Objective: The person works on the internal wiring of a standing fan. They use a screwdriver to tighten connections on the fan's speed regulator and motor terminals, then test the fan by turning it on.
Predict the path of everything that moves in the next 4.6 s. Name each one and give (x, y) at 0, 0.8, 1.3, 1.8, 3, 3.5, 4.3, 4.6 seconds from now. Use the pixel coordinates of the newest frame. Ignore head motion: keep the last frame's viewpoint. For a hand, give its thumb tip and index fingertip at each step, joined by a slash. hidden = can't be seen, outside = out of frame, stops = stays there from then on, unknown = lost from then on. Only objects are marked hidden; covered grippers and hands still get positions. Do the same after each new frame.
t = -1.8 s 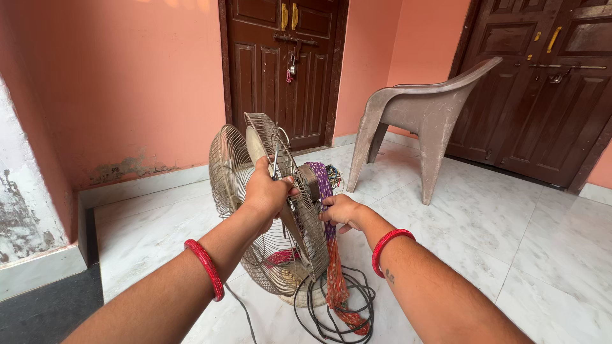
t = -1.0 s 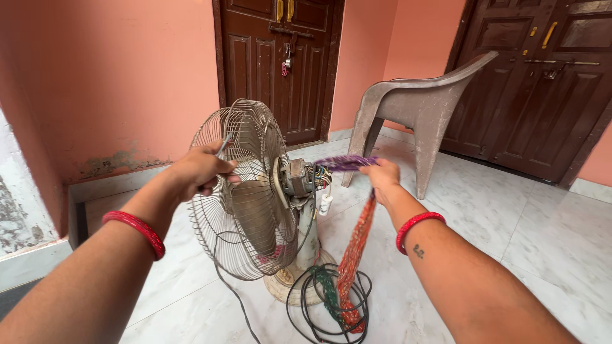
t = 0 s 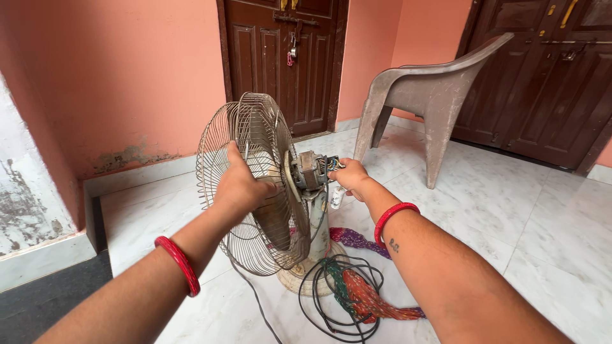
small screwdriver: (221, 136) (208, 132) (207, 157) (206, 185) hidden hidden (252, 179) (258, 183)
left hand: (272, 188)/(225, 142) (219, 173)/(206, 124) (217, 171)/(201, 129) (244, 212)/(188, 181) (217, 187)/(203, 159) (214, 189)/(190, 155) (256, 179)/(254, 176) (262, 187)/(259, 181)
right hand: (329, 175)/(338, 162) (312, 184)/(331, 180) (328, 169)/(326, 166) (323, 194)/(328, 164) (294, 196)/(312, 174) (293, 200)/(311, 177) (302, 200)/(311, 173) (300, 200)/(309, 166)

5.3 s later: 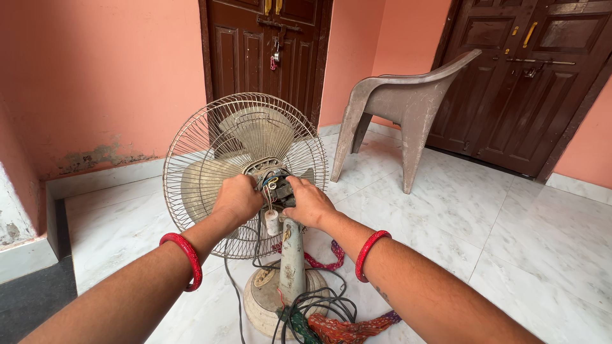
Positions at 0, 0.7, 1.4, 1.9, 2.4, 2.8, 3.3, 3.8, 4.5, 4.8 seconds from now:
small screwdriver: hidden hidden hidden (242, 182) (263, 176) (265, 173) (264, 178) (265, 179) (237, 179) (227, 173)
left hand: (259, 195)/(256, 193) (270, 193)/(261, 190) (258, 185)/(257, 186) (258, 179)/(248, 191) (284, 186)/(274, 196) (283, 186)/(269, 193) (280, 189)/(270, 196) (278, 190)/(271, 197) (253, 188)/(252, 190) (240, 190)/(237, 192)
right hand: (285, 214)/(289, 177) (290, 215)/(287, 179) (290, 211)/(286, 177) (278, 198)/(293, 175) (279, 205)/(289, 174) (308, 177)/(309, 175) (323, 197)/(310, 173) (319, 195)/(308, 171) (323, 192)/(317, 178) (323, 196)/(323, 184)

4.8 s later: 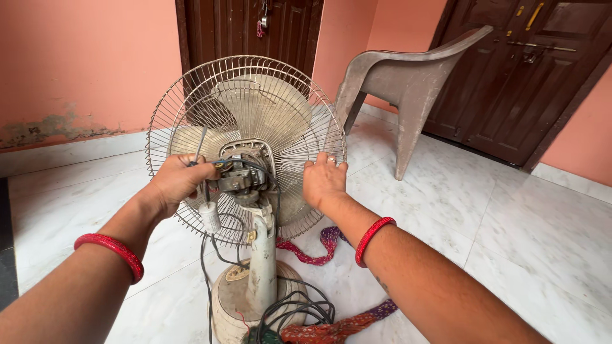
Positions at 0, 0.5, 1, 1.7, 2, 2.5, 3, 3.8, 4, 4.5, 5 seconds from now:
small screwdriver: (198, 153) (228, 154) (232, 149) (239, 139) (238, 140) (231, 143) (249, 154) (242, 157) (244, 158) hidden hidden
left hand: (214, 173)/(211, 176) (236, 172)/(232, 181) (223, 177)/(215, 186) (242, 146)/(239, 139) (244, 142)/(242, 132) (239, 146)/(237, 139) (252, 158)/(247, 151) (250, 159)/(244, 156) (252, 159)/(246, 155) (251, 169)/(239, 171) (260, 173)/(250, 174)
right hand: (312, 182)/(313, 168) (281, 185)/(276, 161) (261, 198)/(264, 169) (250, 193)/(269, 174) (243, 174)/(267, 170) (249, 176)/(255, 167) (248, 176)/(266, 165) (241, 176)/(265, 167) (242, 176)/(269, 164) (247, 176)/(270, 163) (250, 178)/(270, 163)

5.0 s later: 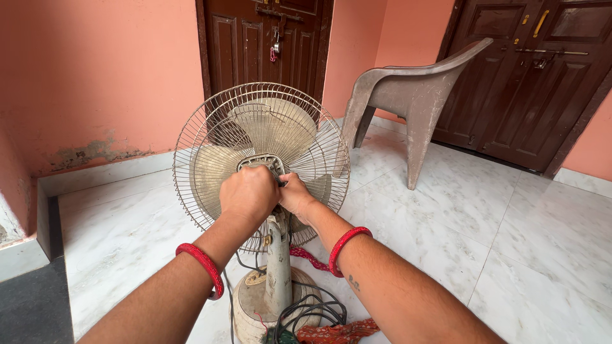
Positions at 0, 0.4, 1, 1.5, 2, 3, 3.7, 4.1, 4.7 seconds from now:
beige fan with wire cage: (267, 192) (267, 192) (266, 192) (264, 193) (259, 194) stops
small screwdriver: hidden hidden (228, 157) (231, 172) (230, 175) hidden hidden hidden hidden
left hand: (270, 187)/(262, 188) (264, 172)/(255, 181) (222, 162)/(227, 153) (223, 174)/(222, 170) (220, 173)/(217, 175) (229, 183)/(228, 185) (238, 186)/(228, 191) stops
right hand: (263, 192)/(282, 178) (261, 192)/(281, 178) (254, 189)/(280, 180) (247, 192)/(276, 167) (256, 188)/(269, 168) (254, 173)/(274, 165) stops

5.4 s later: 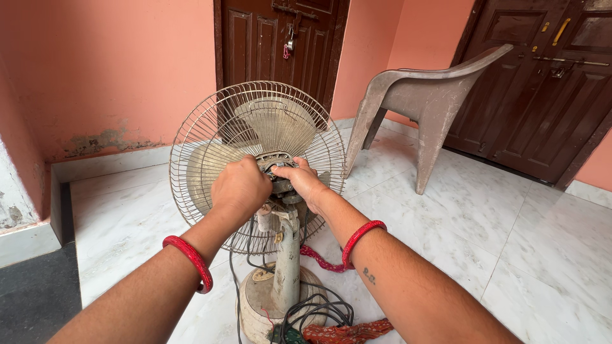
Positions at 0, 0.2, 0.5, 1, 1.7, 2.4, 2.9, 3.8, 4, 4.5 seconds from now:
left hand: (261, 173)/(251, 173) (251, 170)/(249, 175) (260, 183)/(244, 179) (254, 185)/(249, 176) (248, 184)/(244, 181) (256, 184)/(243, 184) (256, 183)/(245, 186) stops

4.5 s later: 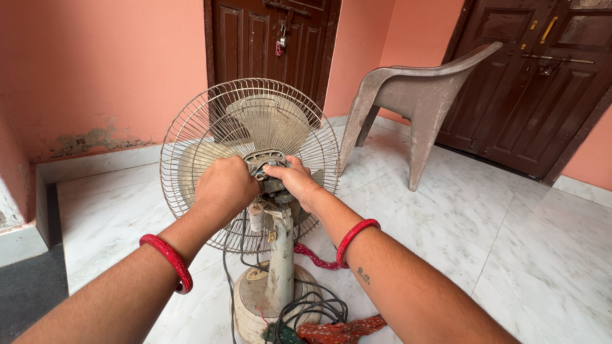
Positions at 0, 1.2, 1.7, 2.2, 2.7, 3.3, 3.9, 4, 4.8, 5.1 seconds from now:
left hand: (249, 183)/(240, 183) (255, 183)/(243, 185) (237, 171)/(237, 180) (245, 180)/(235, 186) (247, 189)/(240, 193) (245, 175)/(252, 188) (239, 172)/(243, 180) (233, 170)/(237, 179) (231, 174)/(229, 182) (238, 181)/(233, 179)
right hand: (265, 167)/(286, 158) (265, 171)/(286, 157) (265, 171)/(288, 157) (266, 169)/(288, 158) (274, 173)/(286, 158) (276, 173)/(288, 156) (251, 169)/(290, 156) (241, 179)/(291, 150) (260, 186)/(262, 170) (270, 188)/(269, 169)

